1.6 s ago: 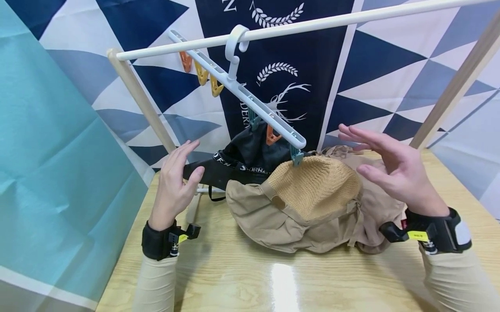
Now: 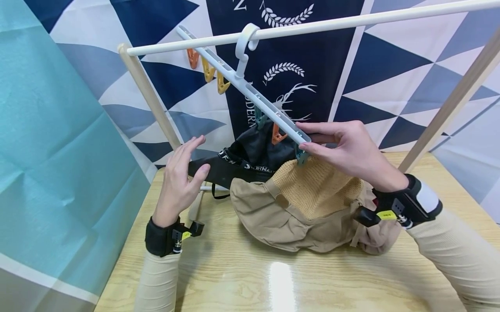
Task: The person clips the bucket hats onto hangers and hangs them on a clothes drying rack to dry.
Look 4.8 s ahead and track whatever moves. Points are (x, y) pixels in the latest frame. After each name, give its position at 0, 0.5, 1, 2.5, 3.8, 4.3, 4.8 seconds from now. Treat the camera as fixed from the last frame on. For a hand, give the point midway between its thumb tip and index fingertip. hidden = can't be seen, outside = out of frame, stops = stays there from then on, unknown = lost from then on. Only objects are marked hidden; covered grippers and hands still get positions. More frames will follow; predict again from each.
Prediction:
light blue clip hanger with two hats attached: (242, 84) (230, 84) (215, 86) (203, 85) stops
right hand: (308, 137) (297, 134) (282, 134) (307, 133) (382, 149) stops

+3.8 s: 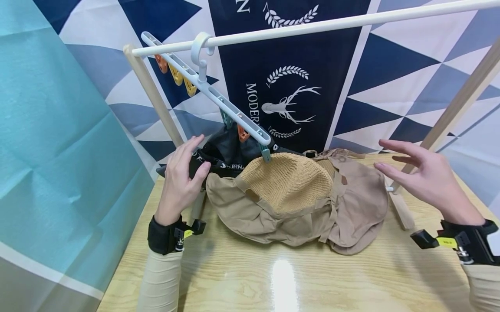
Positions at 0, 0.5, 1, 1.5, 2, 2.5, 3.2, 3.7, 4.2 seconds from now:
right hand: (388, 154) (392, 151) (391, 153) (387, 157) (376, 169) (373, 170) (375, 169) (375, 169) (378, 163)

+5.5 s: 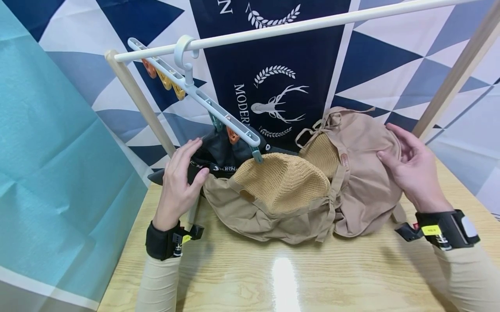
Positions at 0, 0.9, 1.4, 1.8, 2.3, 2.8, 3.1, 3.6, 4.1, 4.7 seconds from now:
pinkish-beige bucket hat with woven crown and bow: (353, 169) (365, 150) (381, 139) (394, 134) (395, 135) (389, 140) (389, 140) (383, 143) (365, 153) (334, 165)
left hand: (213, 153) (216, 153) (216, 154) (216, 154) (214, 154) (203, 156) (205, 153) (230, 162) (260, 175) (276, 183)
right hand: (390, 139) (422, 128) (453, 121) (475, 117) (474, 119) (469, 123) (471, 124) (462, 127) (440, 133) (407, 146)

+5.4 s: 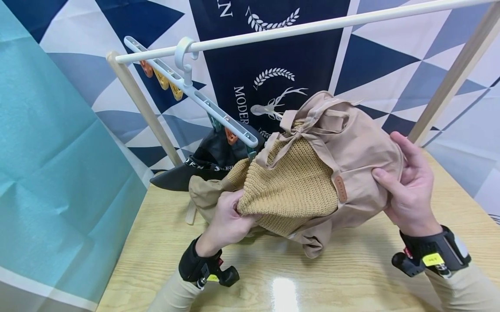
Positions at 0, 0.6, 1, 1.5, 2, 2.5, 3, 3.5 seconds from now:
pinkish-beige bucket hat with woven crown and bow: (323, 172) (316, 174) (310, 176) (312, 195) (301, 206) (300, 214) (309, 219) (310, 228)
left hand: (270, 206) (260, 205) (255, 205) (253, 212) (241, 216) (249, 221) (263, 222) (270, 223)
right hand: (391, 153) (385, 154) (382, 155) (390, 155) (398, 155) (378, 171) (359, 189) (355, 210)

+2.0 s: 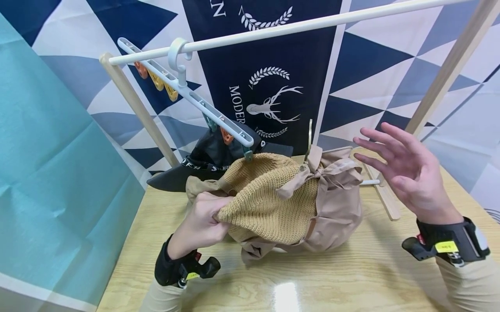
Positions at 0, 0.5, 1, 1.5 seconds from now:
pinkish-beige bucket hat with woven crown and bow: (297, 205) (297, 212) (305, 217) (306, 226)
left hand: (237, 215) (246, 220) (260, 221) (267, 222)
right hand: (392, 151) (372, 168) (354, 186) (351, 207)

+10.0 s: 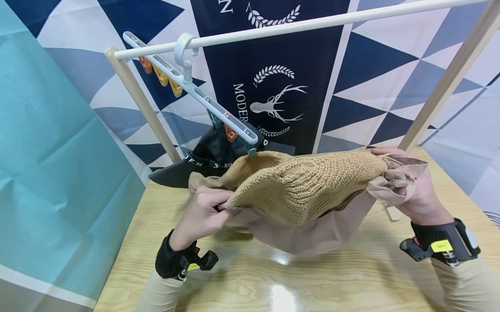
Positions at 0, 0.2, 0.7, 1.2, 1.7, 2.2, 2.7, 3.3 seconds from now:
pinkish-beige bucket hat with woven crown and bow: (309, 196) (308, 198) (307, 218) (303, 224) (302, 224) (303, 226) (310, 235) (312, 238)
left hand: (239, 206) (239, 211) (239, 222) (244, 220) (246, 220) (246, 222) (248, 226) (250, 227)
right hand: (385, 173) (394, 168) (400, 163) (394, 165) (379, 142) (337, 133) (293, 136) (264, 131)

